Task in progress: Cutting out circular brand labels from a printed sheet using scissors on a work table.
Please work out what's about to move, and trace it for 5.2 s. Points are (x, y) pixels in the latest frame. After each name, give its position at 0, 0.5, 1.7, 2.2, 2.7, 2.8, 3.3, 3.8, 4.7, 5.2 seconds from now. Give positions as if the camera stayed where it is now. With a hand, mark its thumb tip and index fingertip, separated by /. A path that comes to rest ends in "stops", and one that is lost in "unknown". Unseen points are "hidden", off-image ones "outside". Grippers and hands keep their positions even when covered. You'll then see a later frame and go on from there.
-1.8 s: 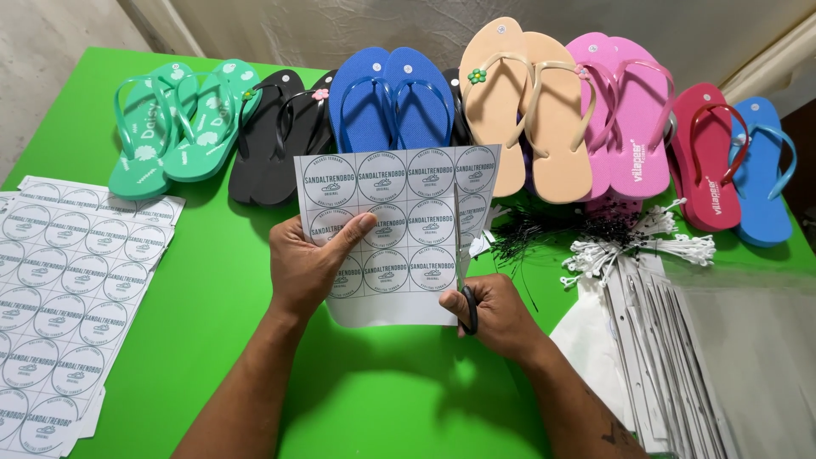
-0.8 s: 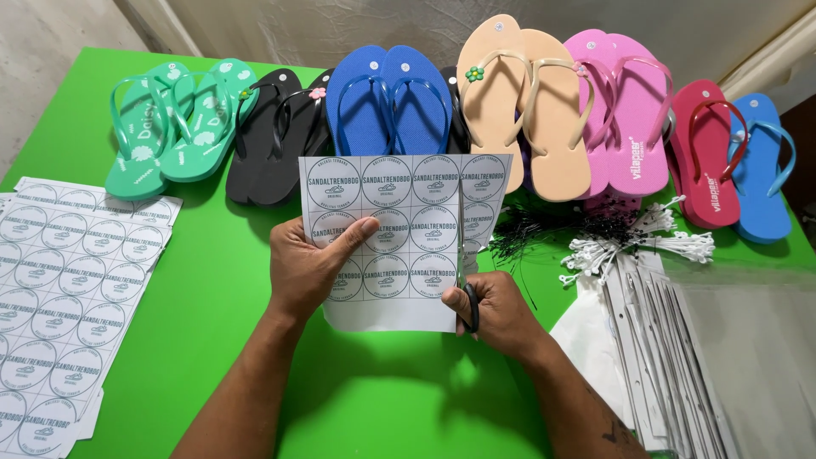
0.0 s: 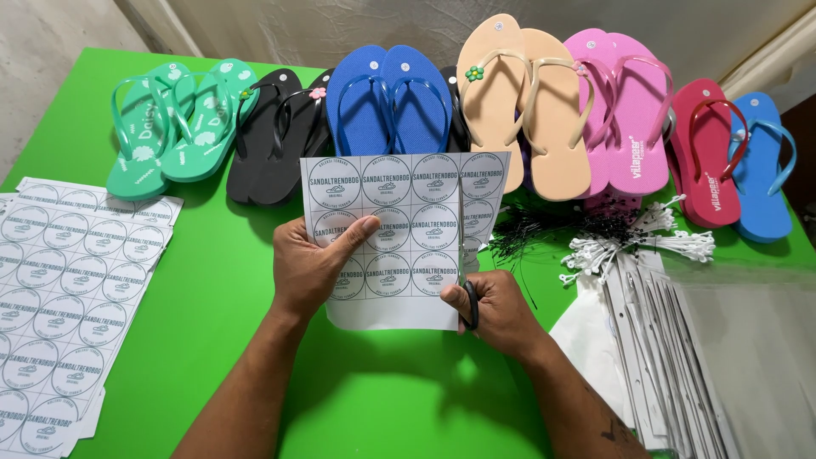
black-handled scissors: (464, 272) (464, 272) (467, 272) (468, 272) (468, 273) (469, 272) (471, 272) (470, 272) (470, 270) (577, 223)
printed label sheet: (386, 240) (387, 241) (391, 246) (392, 246) (393, 246) (393, 246) (395, 249) (396, 249) (397, 251) (326, 300)
left hand: (379, 214)/(367, 229) (381, 215)/(369, 229) (386, 219)/(374, 235) (385, 219)/(373, 237) (385, 219)/(373, 237) (386, 220)/(374, 238) (388, 223)/(378, 242) (390, 222)/(378, 241) (396, 226)/(379, 249) (317, 244)/(315, 251)
right hand: (443, 286)/(461, 321) (443, 286)/(461, 321) (445, 286)/(463, 317) (446, 285)/(464, 317) (446, 283)/(464, 316) (447, 283)/(465, 316) (449, 281)/(472, 318) (447, 281)/(470, 317) (448, 276)/(467, 314) (565, 222)/(513, 241)

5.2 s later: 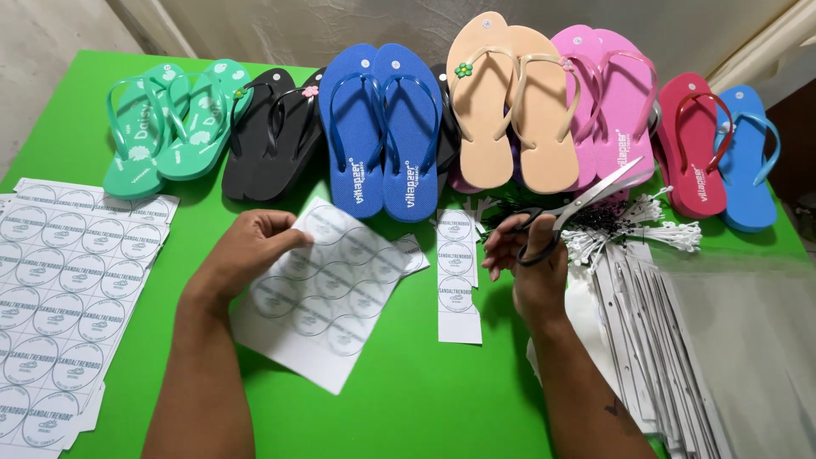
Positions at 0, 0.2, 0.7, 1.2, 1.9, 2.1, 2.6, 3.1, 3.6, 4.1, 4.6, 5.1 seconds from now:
black-handled scissors: (564, 213) (569, 215) (562, 220) (499, 226) (508, 236) (520, 226) (534, 236) (466, 245) (434, 281) (425, 289) stops
printed label sheet: (321, 293) (293, 305) (296, 292) stops
strip of printed labels: (458, 275) (458, 275) (458, 275) (460, 277) (437, 269) (432, 256) (402, 246) (340, 226) (335, 233) (348, 241) stops
left hand: (311, 237)/(309, 245) (271, 246)/(263, 257) (435, 306)/(435, 299) (460, 338)/(456, 326) (448, 275)/(416, 251) (441, 270)/(430, 279) (429, 263)/(415, 280) (375, 229)/(384, 243) (372, 224)/(389, 237) (389, 238)/(402, 236) (390, 239)/(399, 262) (390, 237)/(399, 234)
right hand: (551, 212)/(503, 232) (553, 209)/(509, 220) (511, 211)/(514, 227) (472, 258)/(500, 236) (464, 264)/(489, 239) (472, 250)/(490, 231) (462, 253)/(485, 230) (452, 260)/(430, 286) (421, 315)/(418, 337) (415, 321)/(428, 346) (408, 319)/(429, 347) (408, 317)/(428, 346)

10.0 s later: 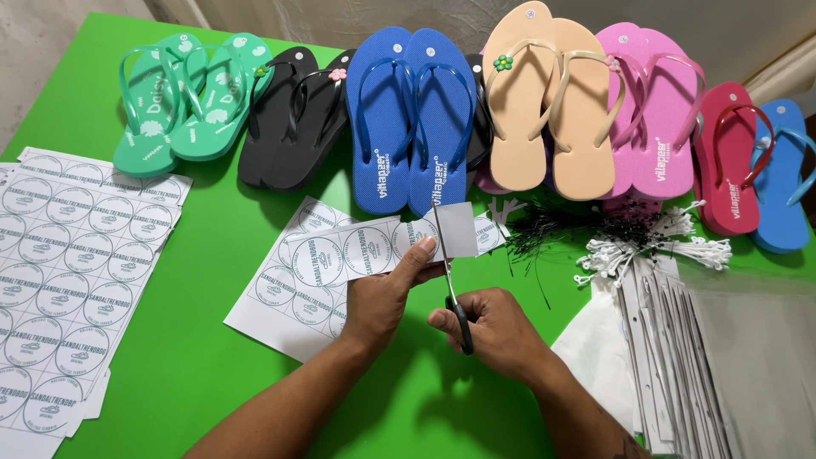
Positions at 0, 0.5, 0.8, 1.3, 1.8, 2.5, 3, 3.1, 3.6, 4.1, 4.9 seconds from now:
black-handled scissors: (450, 280) (482, 262) (550, 243) (542, 234) (554, 239) (442, 298) (442, 292) stops
strip of printed labels: (381, 247) (388, 263) (387, 254) (418, 252) (408, 237) (398, 235) stops
blank paper offcut: hidden (504, 213) (474, 255) stops
left hand: (434, 244)/(436, 239) (455, 276)/(442, 252) (448, 276)/(434, 273) (454, 259)/(444, 271) (423, 232)/(424, 244) (409, 226)/(410, 221) (415, 230)/(421, 222) (414, 231)/(421, 223) (417, 232)/(420, 223) (416, 231)/(421, 223) (411, 229)/(414, 220)
right hand: (427, 315)/(458, 346) (456, 275)/(464, 316) (507, 238)/(497, 267) (477, 264)/(507, 245) (513, 244)/(494, 245) (435, 331)/(445, 353) (430, 330)/(447, 353) (430, 329)/(447, 352) (429, 329)/(452, 352) stops

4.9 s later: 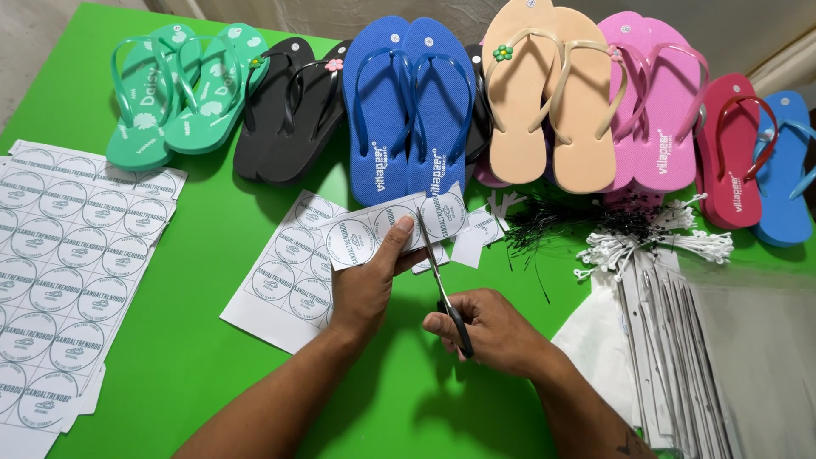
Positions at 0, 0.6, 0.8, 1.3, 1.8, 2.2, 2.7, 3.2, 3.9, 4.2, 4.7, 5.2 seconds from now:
black-handled scissors: (439, 280) (437, 280) (436, 279) (437, 279) (438, 278) (439, 278) (440, 278) (442, 277) (442, 276) (428, 299) (545, 240) (545, 241)
strip of printed labels: (396, 229) (393, 228) (391, 229) (389, 230) (392, 229) (391, 231) (396, 232) (397, 236) (402, 237) (351, 202) (416, 228) (367, 222)
single square brand label: hidden hidden hidden hidden hidden hidden hidden hidden hidden hidden (455, 258) (470, 235)
left hand: (408, 221)/(412, 212) (411, 220)/(414, 210) (410, 221)/(415, 213) (414, 224)/(420, 217) (412, 222)/(419, 215) (417, 226)/(425, 216) (417, 226)/(423, 217) (423, 230)/(434, 226) (425, 232)/(431, 226) (378, 204)/(374, 197) (440, 248)/(429, 235) (444, 235)/(438, 261)
right hand: (422, 320)/(453, 344) (420, 320)/(453, 343) (421, 320)/(452, 344) (421, 320)/(452, 342) (421, 320)/(452, 343) (422, 317)/(451, 340) (422, 317)/(452, 341) (422, 314)/(452, 339) (422, 314)/(453, 339) (415, 344)/(459, 360) (473, 255)/(498, 238) (477, 249)/(503, 238)

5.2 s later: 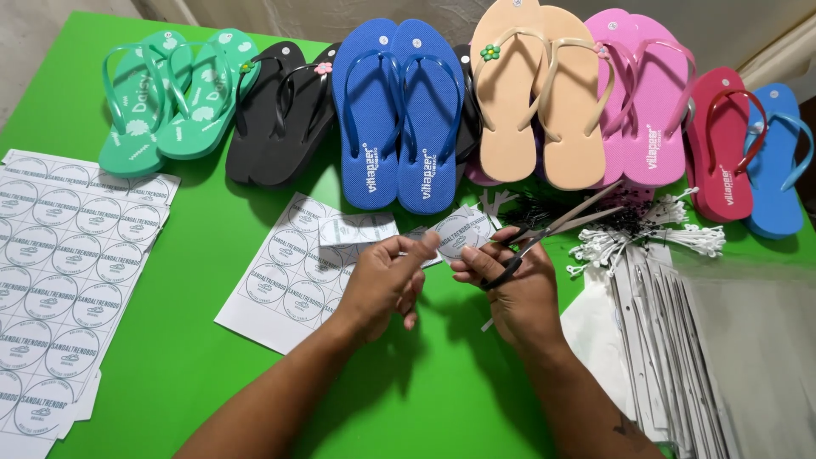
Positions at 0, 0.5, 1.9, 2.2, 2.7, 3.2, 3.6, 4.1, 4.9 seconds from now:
black-handled scissors: (535, 238) (534, 242) (441, 283) (441, 283) (439, 279) (438, 275) (439, 275) (508, 241) (548, 218)
single square brand label: (462, 233) (427, 235) (406, 222) (406, 223) (403, 221) (404, 222) (405, 223) (405, 220) (422, 248)
left hand: (434, 234)/(430, 260) (426, 249)/(416, 257) (409, 231)/(386, 246) (410, 231)/(383, 248) (406, 229)/(383, 244) (407, 230)/(383, 243) (409, 231)/(386, 246) (415, 226)/(406, 236) (440, 259)/(435, 243)
right hand: (468, 248)/(494, 236) (466, 248)/(493, 237) (426, 312)/(436, 342) (425, 312)/(437, 339) (422, 310)/(439, 342) (420, 308)/(440, 338) (419, 308)/(441, 338) (488, 244)/(467, 283) (501, 223)/(525, 229)

